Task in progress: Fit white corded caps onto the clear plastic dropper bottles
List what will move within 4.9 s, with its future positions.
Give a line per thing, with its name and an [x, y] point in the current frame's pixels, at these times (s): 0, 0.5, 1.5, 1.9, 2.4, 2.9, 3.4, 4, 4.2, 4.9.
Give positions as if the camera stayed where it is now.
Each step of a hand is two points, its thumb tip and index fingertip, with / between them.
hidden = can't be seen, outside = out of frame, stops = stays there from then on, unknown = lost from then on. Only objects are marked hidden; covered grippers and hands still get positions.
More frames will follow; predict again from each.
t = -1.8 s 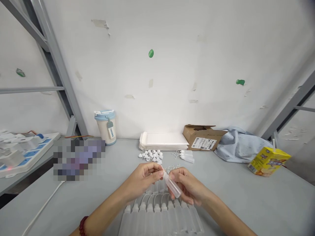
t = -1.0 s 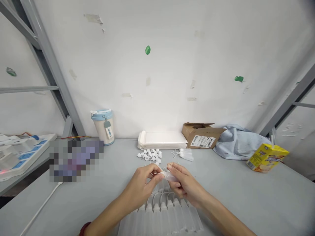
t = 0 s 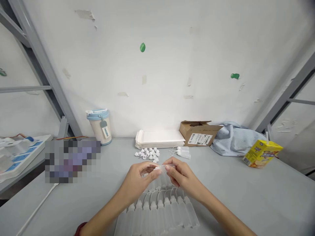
clear plastic dropper bottle: [165, 168] [164, 170] [161, 173] [164, 173] [163, 174] [184, 153] [184, 156] [186, 159] stops
clear plastic dropper bottle: hidden hidden hidden hidden hidden [178, 176] [178, 176] [178, 174] [179, 172] [160, 175]
small white cap: [157, 169] [158, 171] [158, 175] [159, 174] [160, 176] [178, 151] hidden hidden hidden [180, 157]
small white cap: hidden hidden hidden hidden hidden [136, 154] [135, 157] [134, 160] [136, 160] [156, 162]
left hand: [160, 171]/[161, 175] [159, 172]/[156, 182] [161, 170]/[160, 189] [162, 171]/[159, 190] [161, 178]/[156, 190] [134, 156]/[138, 152] [135, 158]/[137, 156] [135, 162]/[137, 161] [139, 161]/[138, 159] [155, 162]/[154, 159]
right hand: [165, 165]/[163, 171] [165, 165]/[163, 173] [164, 167]/[162, 173] [162, 171]/[160, 177] [165, 166]/[171, 179] [184, 150]/[182, 153] [187, 159]/[186, 158] [180, 172]/[188, 175] [181, 171]/[190, 173] [158, 171]/[159, 182]

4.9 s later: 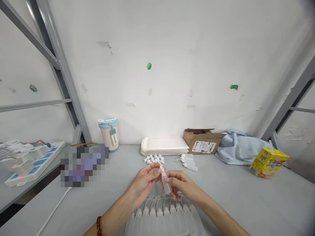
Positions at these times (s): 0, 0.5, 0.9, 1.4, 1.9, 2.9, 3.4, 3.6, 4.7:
clear plastic dropper bottle: [166, 182] [164, 177] [166, 180] [166, 180] [169, 178] [170, 175] [170, 176] stops
small white cap: [161, 168] [161, 168] [162, 168] [162, 169] [161, 174] [164, 177] [164, 179] stops
left hand: [161, 168]/[160, 166] [161, 170]/[158, 163] [162, 170]/[163, 163] [163, 171]/[165, 170] [165, 175]/[164, 173] [166, 180]/[168, 181] [166, 182]/[167, 191] stops
right hand: [164, 178]/[165, 188] [164, 184]/[162, 179] [167, 179]/[161, 183] [168, 179]/[162, 187] [171, 171]/[173, 174] [172, 170]/[171, 174] [171, 170]/[171, 177] [172, 169]/[172, 177] [171, 171]/[169, 178]

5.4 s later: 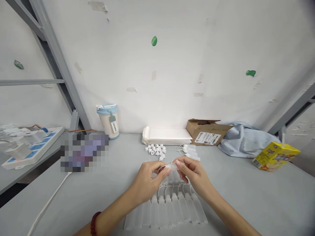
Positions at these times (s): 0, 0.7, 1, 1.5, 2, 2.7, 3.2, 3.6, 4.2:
clear plastic dropper bottle: [173, 167] [179, 155] [190, 157] [193, 159] [193, 160] hidden hidden [194, 162] [194, 162]
clear plastic dropper bottle: hidden [180, 173] [180, 173] [180, 173] [180, 173] [181, 172] [180, 162] [173, 168] [172, 170]
small white cap: [168, 167] [174, 154] [183, 156] [187, 157] [187, 158] hidden hidden hidden [188, 158]
small white cap: hidden hidden hidden hidden [148, 150] [145, 152] [148, 152] [164, 163] [163, 161]
left hand: [169, 169]/[171, 177] [148, 152]/[151, 154] [144, 152]/[150, 147] [144, 154]/[150, 152] [144, 153]/[150, 153] [143, 153]/[147, 155] [148, 153]/[150, 151] [165, 164]/[165, 161] [163, 160]/[163, 159]
right hand: [176, 161]/[174, 168] [183, 152]/[182, 156] [188, 156]/[189, 156] [194, 160]/[191, 158] [191, 161]/[190, 161] [179, 169]/[190, 177] [178, 164]/[184, 168] [174, 171]/[178, 171] [173, 172]/[175, 172]

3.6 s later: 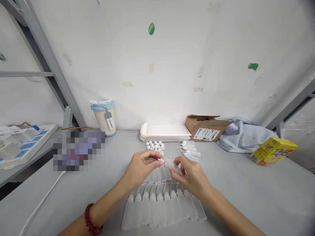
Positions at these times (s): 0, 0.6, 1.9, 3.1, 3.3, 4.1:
small white cap: [162, 161] [161, 158] [162, 161] [164, 165] [165, 165] [166, 166]
left hand: [163, 161]/[163, 158] [161, 157]/[161, 156] [160, 154]/[161, 162] [165, 160]/[165, 177] [167, 163]/[165, 179] [167, 165]/[165, 176]
right hand: [172, 168]/[176, 168] [172, 169]/[174, 169] [173, 168]/[172, 164] [175, 170]/[170, 164] [175, 168]/[169, 163] [175, 168]/[170, 169]

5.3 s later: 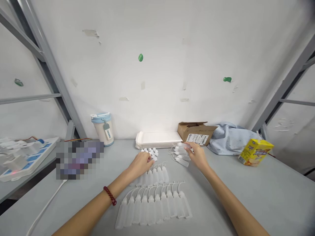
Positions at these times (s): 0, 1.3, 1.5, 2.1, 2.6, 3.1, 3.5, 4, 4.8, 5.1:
clear plastic dropper bottle: [165, 174] [166, 176] [167, 174] [171, 158] [178, 151] [166, 159] [162, 165] [163, 168] [165, 167] [165, 165]
small white cap: hidden [143, 157] [144, 157] [147, 159] [167, 161] [160, 155] [156, 160] [158, 162] [159, 164] [142, 155]
right hand: [186, 147]/[183, 144] [166, 173]/[172, 177] [167, 171]/[173, 175] [168, 160]/[170, 161] [177, 151]/[177, 150] [167, 161]/[166, 156] [161, 170]/[157, 158] [160, 172]/[157, 160] [162, 168]/[160, 160] [162, 166]/[160, 161]

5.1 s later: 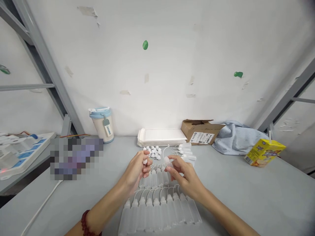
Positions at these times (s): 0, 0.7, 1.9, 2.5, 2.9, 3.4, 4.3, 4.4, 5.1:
clear plastic dropper bottle: [170, 165] [166, 171] [172, 170] [173, 172] [173, 170] [173, 169] [170, 166] stops
small white cap: [146, 153] [158, 161] [164, 167] [165, 170] [165, 169] [166, 167] [164, 167] stops
left hand: [148, 156]/[150, 153] [158, 161]/[161, 160] [164, 168]/[164, 167] [164, 173]/[166, 173] [165, 169]/[164, 176] [166, 171]/[167, 170] [166, 167]/[165, 170] [166, 166]/[166, 170] [165, 169]/[162, 175]
right hand: [169, 167]/[166, 161] [167, 171]/[158, 166] [170, 163]/[176, 179] [170, 163]/[176, 176] [170, 161]/[172, 173] [171, 160]/[173, 171] [171, 161]/[170, 167] [171, 161]/[169, 166] [171, 161]/[170, 169]

